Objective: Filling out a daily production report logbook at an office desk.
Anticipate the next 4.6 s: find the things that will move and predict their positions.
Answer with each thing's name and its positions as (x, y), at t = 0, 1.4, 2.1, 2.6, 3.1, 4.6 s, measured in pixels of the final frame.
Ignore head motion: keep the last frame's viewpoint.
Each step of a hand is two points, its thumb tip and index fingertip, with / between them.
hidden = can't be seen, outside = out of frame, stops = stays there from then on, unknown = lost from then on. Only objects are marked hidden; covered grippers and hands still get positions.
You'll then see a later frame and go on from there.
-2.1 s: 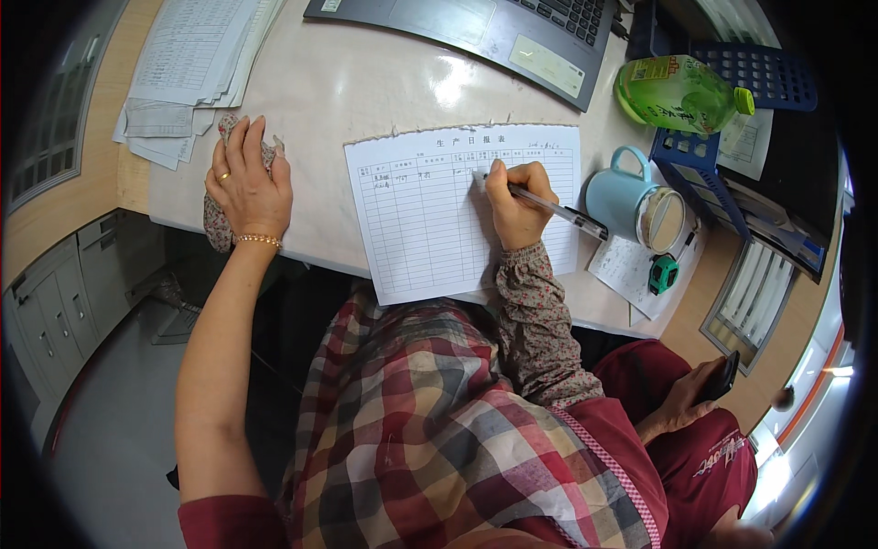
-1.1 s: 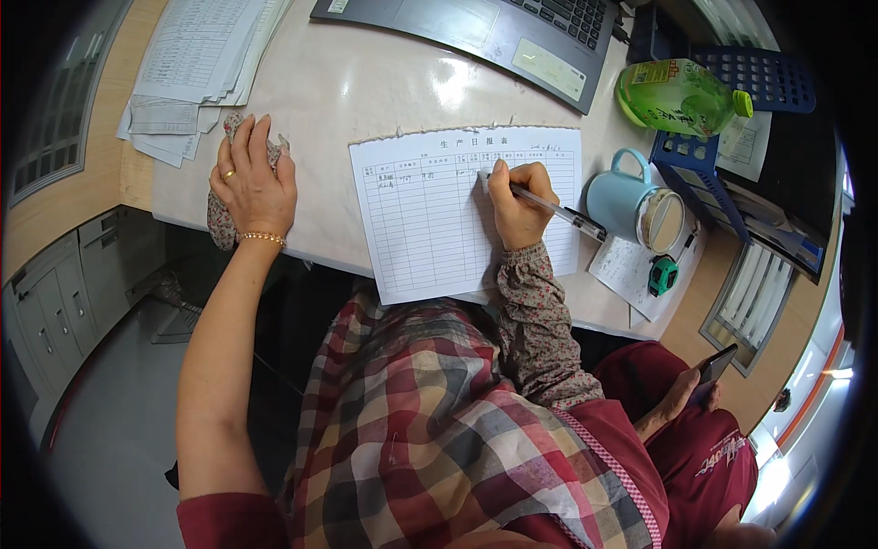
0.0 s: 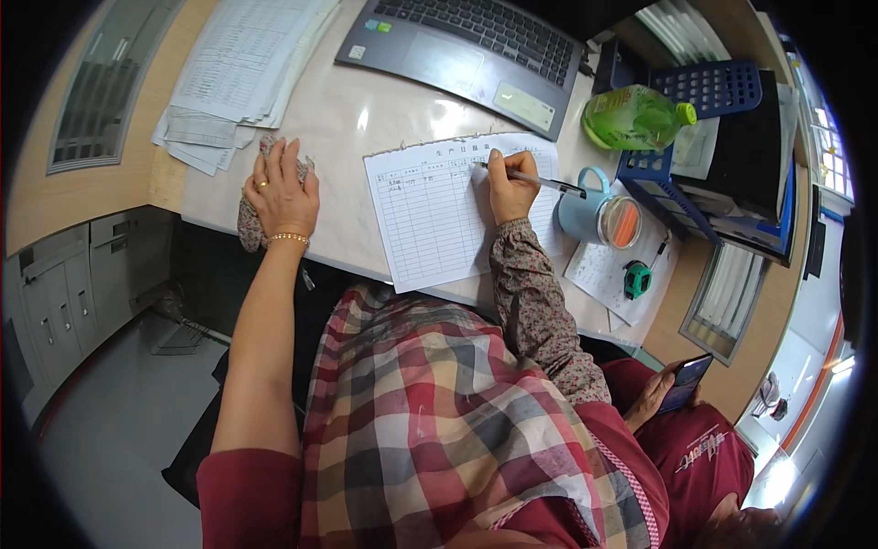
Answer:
black and clear pen: (535, 180) (563, 181) (430, 212) (468, 220) (475, 318) outside
filled-in report sheet: (461, 209) (461, 209) (461, 209) (461, 209) (461, 209) outside
production report form pad: (461, 211) (461, 211) (461, 211) (461, 211) (461, 211) outside
floral cloth sleeve cover: (258, 199) (258, 199) (258, 199) (258, 199) (258, 199) outside
left hand: (306, 173)/(293, 142) (327, 164)/(315, 130) (261, 194)/(249, 167) (332, 158)/(323, 131) (356, 204)/(344, 174) outside
right hand: (489, 155)/(498, 172) (527, 157)/(531, 159) (409, 177)/(407, 165) (444, 218)/(446, 188) (466, 317)/(458, 296) outside

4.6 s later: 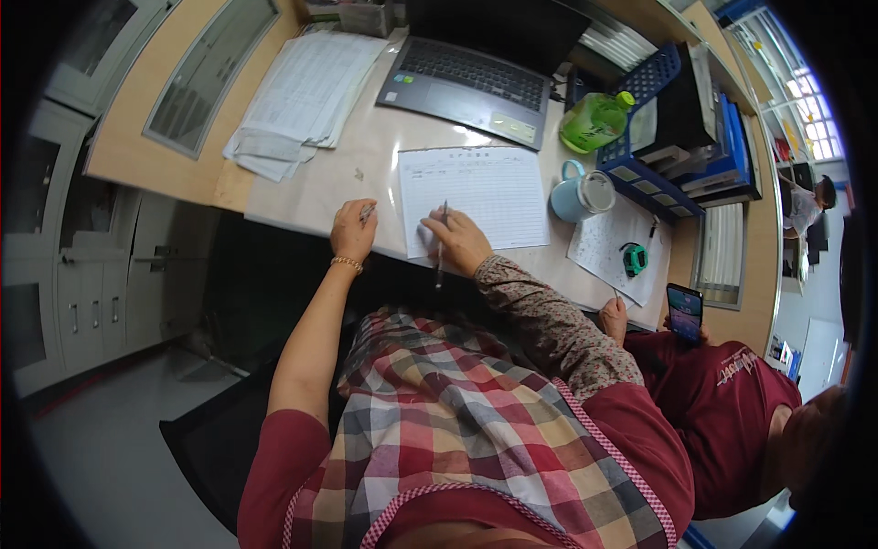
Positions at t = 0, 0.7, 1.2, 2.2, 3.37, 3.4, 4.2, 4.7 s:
black and clear pen: (442, 246) (412, 299) (425, 291) (466, 272) (613, 221) (613, 219) (629, 223) (744, 271)
filled-in report sheet: (473, 199) (437, 246) (429, 255) (461, 233) (576, 172) (577, 170) (587, 161) (698, 176)
production report form pad: (473, 200) (437, 247) (473, 231) (473, 231) (473, 231) (473, 231) (538, 210) (527, 207)
floral cloth sleeve cover: (364, 220) (357, 273) (347, 286) (371, 278) (427, 197) (426, 195) (457, 197) (444, 203)
left hand: (372, 214)/(370, 204) (364, 267)/(363, 254) (355, 280)/(354, 269) (382, 243)/(378, 228) (496, 186)/(491, 157) (495, 185)/(491, 157) (486, 139)/(482, 137) (464, 144)/(453, 144)
right hand: (439, 249)/(428, 222) (407, 290)/(396, 280) (405, 288)/(415, 282) (455, 258)/(457, 247) (610, 195)/(613, 188) (610, 192)/(613, 186) (623, 198)/(627, 190) (755, 229)/(761, 230)

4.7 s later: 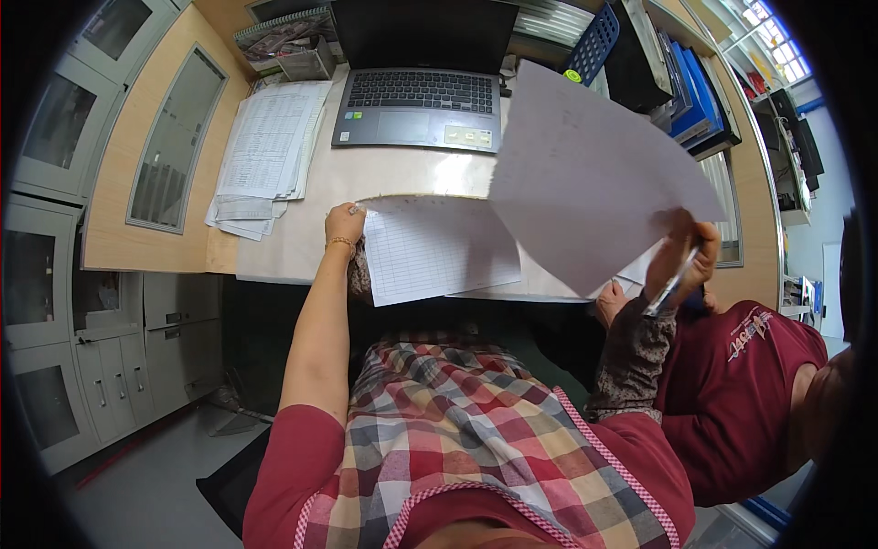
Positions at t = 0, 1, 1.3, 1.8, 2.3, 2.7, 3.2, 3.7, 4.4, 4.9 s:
black and clear pen: (675, 279) (397, 211) (421, 150) (430, 125) (435, 118) (437, 120) (439, 120) (440, 120) (430, 117) (450, 116)
filled-in report sheet: (593, 178) (327, 198) (310, 176) (340, 150) (354, 139) (358, 140) (359, 140) (355, 140) (348, 140) (364, 140)
production report form pad: (440, 248) (430, 227) stops
floral cloth sleeve cover: (359, 268) (286, 252) (273, 236) (301, 163) (318, 149) (323, 150) (324, 150) (319, 151) (311, 152) (327, 149)
left hand: (363, 209)/(356, 209) (281, 222)/(279, 221) (264, 191)/(258, 190) (304, 159)/(299, 159) (321, 145)/(315, 145) stops
right hand: (685, 222)/(694, 221) (383, 207)/(377, 196) (398, 139)/(399, 140) (414, 118)/(420, 125) (421, 113)/(426, 119) (422, 115)/(428, 121) (424, 115)/(430, 121) (425, 114)/(431, 120) (418, 111)/(423, 117) (436, 111)/(441, 117)

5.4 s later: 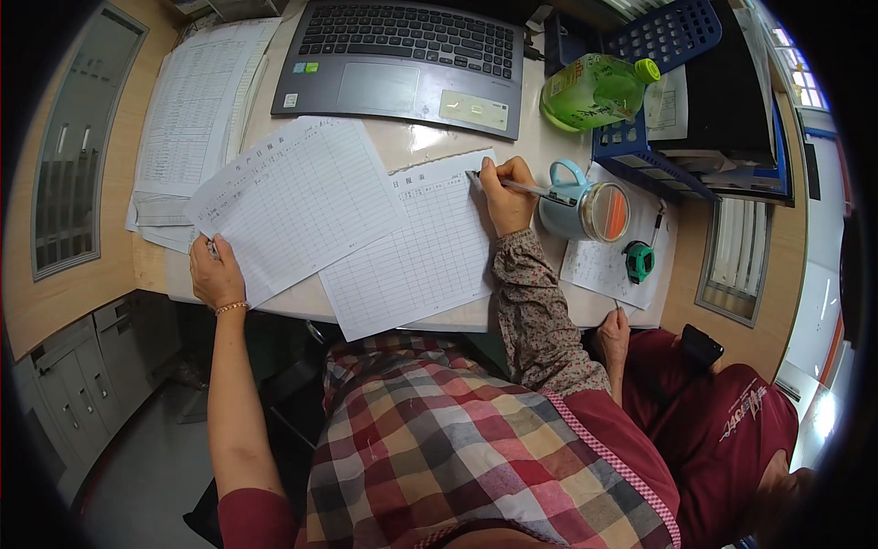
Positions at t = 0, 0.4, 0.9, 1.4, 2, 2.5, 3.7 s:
black and clear pen: (524, 188) (523, 189) (530, 189) (519, 207) (469, 332) (325, 350) (247, 244)
filled-in report sheet: (292, 205) (294, 205) (284, 214) (274, 223) (206, 310) (134, 265) (172, 194)
floral cloth sleeve cover: (210, 249) (212, 249) (204, 259) (197, 268) (170, 336) (158, 378) (168, 293)
right hand: (484, 162)/(496, 181) (482, 163)/(495, 183) (494, 160)/(504, 181) (476, 177)/(486, 198) (421, 286)/(432, 307) (292, 315)/(307, 332) (224, 234)/(235, 241)

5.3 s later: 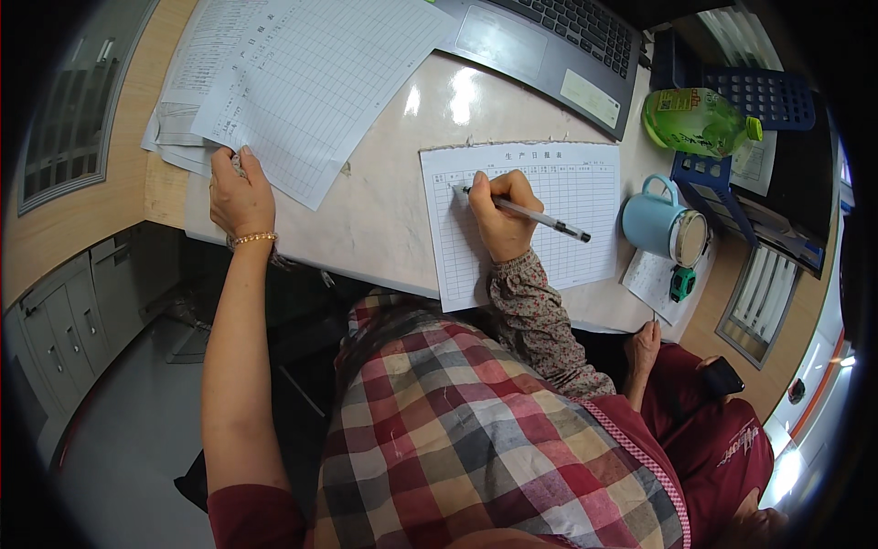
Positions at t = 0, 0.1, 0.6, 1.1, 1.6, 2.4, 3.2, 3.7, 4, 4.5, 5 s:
black and clear pen: (528, 213) (528, 211) (525, 208) (524, 210) (526, 209) (528, 209) (526, 210) (536, 209) (562, 208) (576, 201) (572, 201)
filled-in report sheet: (316, 82) (316, 83) (315, 83) (318, 86) (319, 85) (322, 84) (323, 86) (333, 82) (339, 80) (357, 70) (357, 72)
floral cloth sleeve cover: (274, 253) (275, 252) (275, 250) (278, 251) (280, 249) (284, 247) (285, 246) (292, 244) (299, 248) (313, 237) (315, 236)
right hand: (475, 178)/(490, 199) (475, 177)/(489, 198) (474, 176)/(487, 196) (473, 176)/(486, 198) (478, 173)/(492, 195) (481, 171)/(494, 193) (479, 172)/(493, 194) (489, 172)/(504, 193) (520, 173)/(529, 193) (531, 166)/(543, 185) unknown

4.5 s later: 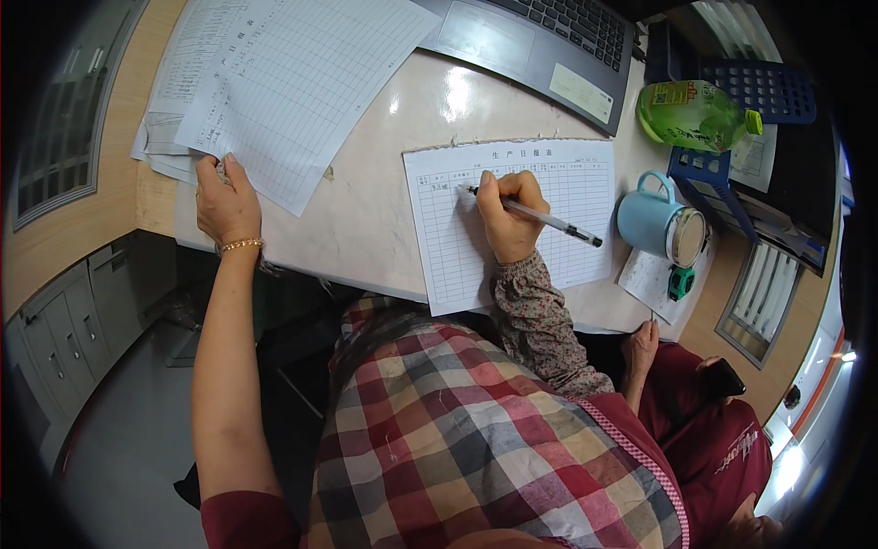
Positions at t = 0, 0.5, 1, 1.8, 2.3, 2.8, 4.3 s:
black and clear pen: (535, 215) (531, 214) (527, 213) (548, 205) (542, 207) (538, 211) (564, 207)
filled-in report sheet: (299, 88) (300, 89) (301, 91) (315, 86) (321, 86) (315, 89) (331, 85)
floral cloth sleeve cover: (265, 262) (267, 262) (269, 261) (280, 255) (286, 251) (282, 256) (295, 252)

